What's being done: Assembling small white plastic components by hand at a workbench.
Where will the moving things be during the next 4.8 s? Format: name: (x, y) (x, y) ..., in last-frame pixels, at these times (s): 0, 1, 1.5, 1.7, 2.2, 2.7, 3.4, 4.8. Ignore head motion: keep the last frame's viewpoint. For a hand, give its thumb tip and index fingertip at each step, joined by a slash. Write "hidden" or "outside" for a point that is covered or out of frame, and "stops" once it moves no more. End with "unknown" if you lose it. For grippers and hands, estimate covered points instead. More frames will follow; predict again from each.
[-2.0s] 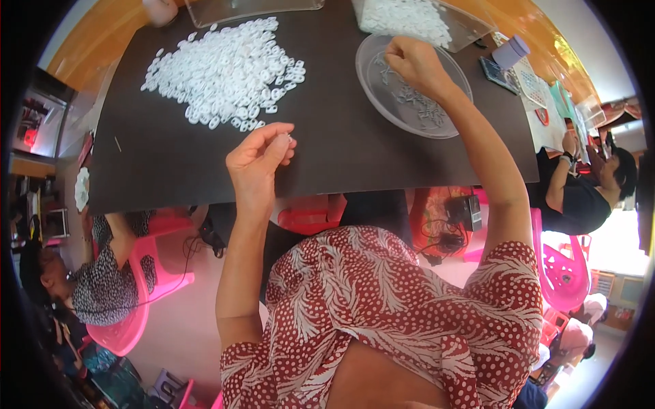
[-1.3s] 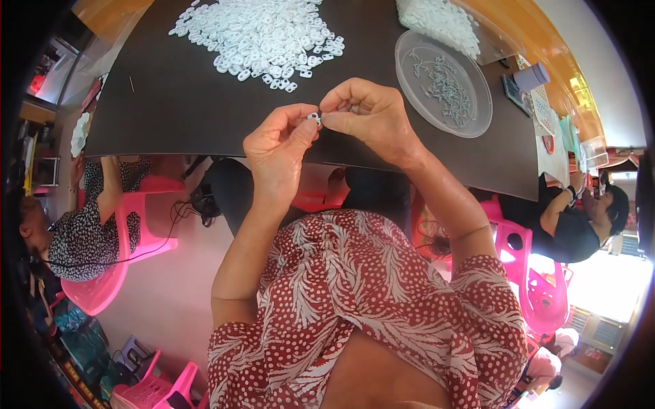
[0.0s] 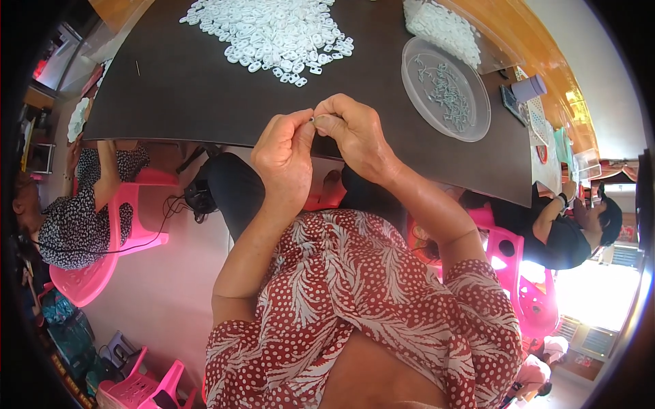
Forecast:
white plastic two-hole insert: hidden hidden hidden (321, 60) (329, 72) (317, 97) (309, 104) (317, 116)
left hand: (312, 123)/(309, 113) (308, 125)/(308, 112) (306, 116)/(308, 103) (305, 116)/(306, 103) (305, 111)/(306, 99) (311, 112)/(310, 101) (309, 118)/(304, 102) (309, 118)/(312, 104)
right hand: (321, 122)/(320, 120) (323, 114)/(323, 117) (328, 58)/(329, 54) (324, 63)/(330, 58) (335, 70)/(333, 64) (326, 94)/(325, 90) (320, 103)/(320, 100) (322, 130)/(325, 112)

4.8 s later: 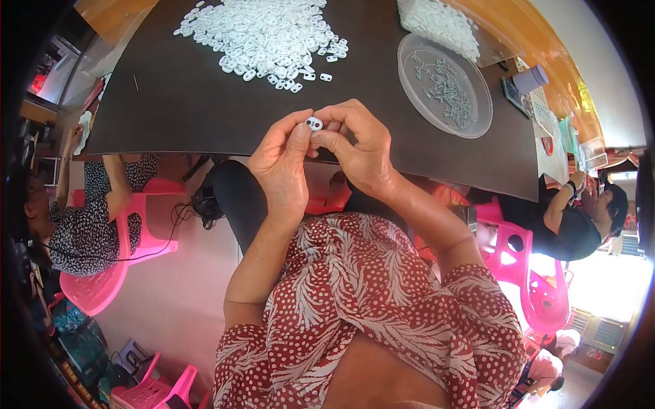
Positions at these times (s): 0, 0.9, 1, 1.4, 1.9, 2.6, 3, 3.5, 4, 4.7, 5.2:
white plastic two-hole shell: (314, 127) (319, 134) (319, 135) (324, 131) (326, 122) (331, 127) (390, 66) hidden hidden hidden hidden
white plastic two-hole insert: (313, 123) (320, 130) (319, 130) (324, 128) (327, 120) (331, 124) (391, 64) hidden hidden hidden hidden
left hand: (304, 126)/(307, 111) (307, 134)/(309, 123) (306, 135)/(309, 122) (307, 133)/(315, 123) (311, 124)/(319, 123) (319, 125)/(327, 125) (326, 93)/(337, 81) (327, 87)/(331, 88) (321, 84)/(330, 84) (342, 124)/(351, 116) (342, 122)/(341, 116)
right hand: (319, 136)/(321, 118) (319, 141)/(326, 121) (319, 142)/(327, 121) (323, 138)/(333, 124) (330, 127)/(339, 112) (333, 126)/(337, 118) (397, 71)/(400, 63) outside (465, 18)/(464, 12) (414, 59)/(418, 62) (422, 67)/(424, 73)

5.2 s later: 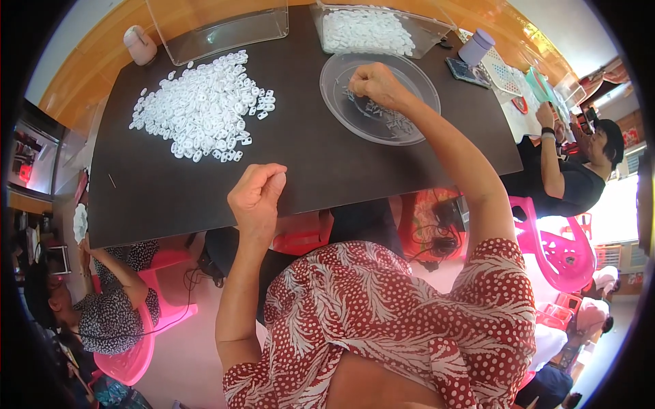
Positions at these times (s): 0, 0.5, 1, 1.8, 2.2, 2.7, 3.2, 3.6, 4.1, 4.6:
right hand: (353, 86)/(359, 90) (358, 89)/(359, 89) (356, 101)/(352, 99) (362, 92)/(360, 91) (350, 76)/(351, 77) (340, 78)/(343, 77) (340, 81)/(342, 79) (340, 79)/(345, 82) stops

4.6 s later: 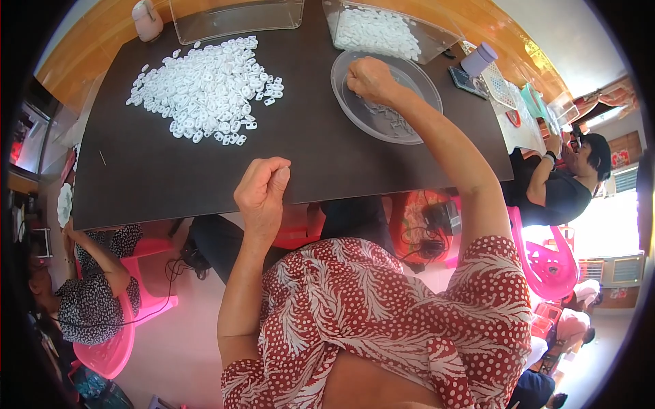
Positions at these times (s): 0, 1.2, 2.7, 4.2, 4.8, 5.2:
white plastic two-hole shell: hidden (272, 174) (264, 181) (247, 167) stops
small metal spring: hidden (279, 170) (269, 175) (253, 164) stops
left hand: (288, 167)/(284, 164) (272, 174)/(274, 167) (263, 181)/(264, 173) (245, 168)/(245, 160) stops
right hand: (352, 78)/(357, 80) (285, 169)/(285, 159) (277, 175)/(275, 169) (234, 120)/(234, 116) (250, 123)/(249, 119) (262, 123)/(259, 121)

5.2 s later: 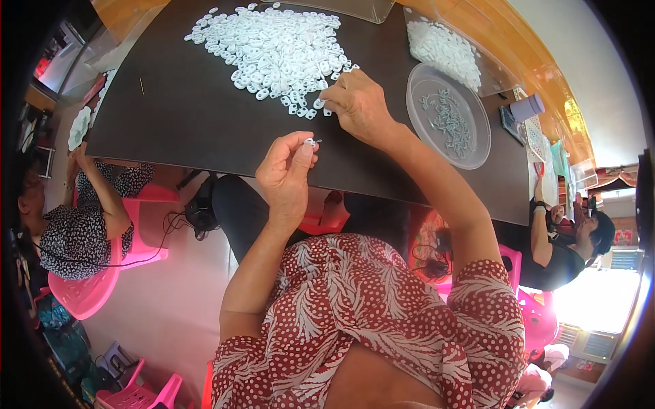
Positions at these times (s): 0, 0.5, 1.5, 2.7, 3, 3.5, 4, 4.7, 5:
white plastic two-hole shell: (310, 143) (309, 142) (306, 140) (326, 142) (325, 139) (323, 146) (323, 153) stops
small metal spring: (318, 141) (318, 141) (314, 139) (334, 140) (332, 138) (330, 143) (329, 148) stops
white plastic two-hole insert: (318, 103) (316, 102) (353, 122) (350, 128) (334, 138) (341, 135) (338, 138) (330, 140) (328, 142)
left hand: (308, 144)/(310, 136) (308, 143)/(308, 134) (304, 141)/(304, 132) (325, 143)/(326, 135) (327, 138)/(329, 133) (322, 146)/(324, 137) (322, 151)/(324, 146) unknown
right hand: (329, 102)/(327, 100) (321, 102)/(327, 96) (357, 124)/(355, 116) (356, 122)/(354, 126) (342, 133)/(339, 139) (349, 131)/(343, 132) (346, 135)/(342, 135) (338, 137)/(335, 138) (337, 137)/(334, 139)

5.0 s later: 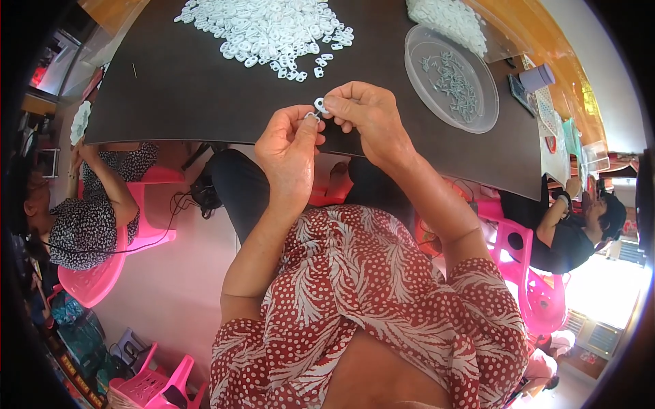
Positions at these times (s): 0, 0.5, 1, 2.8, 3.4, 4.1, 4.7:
white plastic two-hole insert: (320, 105) (317, 105) (313, 108) (314, 115) (317, 117) (310, 118) (312, 123)
left hand: (312, 116)/(313, 110) (310, 115)/(311, 109) (311, 115)/(311, 104) (306, 122)/(306, 102) (310, 125)/(310, 107) (301, 124)/(305, 106) (299, 130)/(304, 115)
right hand: (330, 100)/(328, 103) (326, 102)/(326, 102) (325, 106)/(322, 106) (323, 133)/(322, 110) (329, 129)/(323, 110) (319, 127)/(320, 108) (314, 132)/(320, 116)

